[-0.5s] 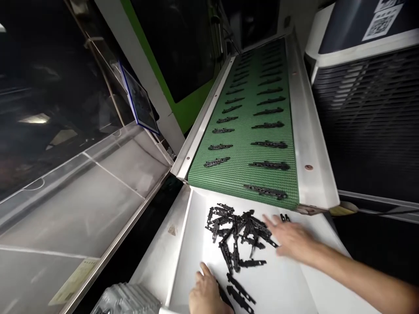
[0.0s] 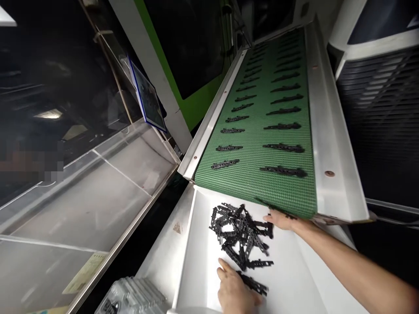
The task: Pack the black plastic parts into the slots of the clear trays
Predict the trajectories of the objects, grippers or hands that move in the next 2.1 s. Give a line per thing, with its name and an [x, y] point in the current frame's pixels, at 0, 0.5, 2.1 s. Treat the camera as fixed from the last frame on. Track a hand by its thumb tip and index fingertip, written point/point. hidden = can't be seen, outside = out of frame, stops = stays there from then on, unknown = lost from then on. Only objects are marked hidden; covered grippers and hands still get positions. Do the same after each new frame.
bunch of black plastic parts: [240, 237] [237, 237] outside
left hand: [252, 299]/[217, 260] [253, 268]/[216, 253] outside
right hand: [259, 223]/[251, 210] [226, 223]/[223, 206] unknown

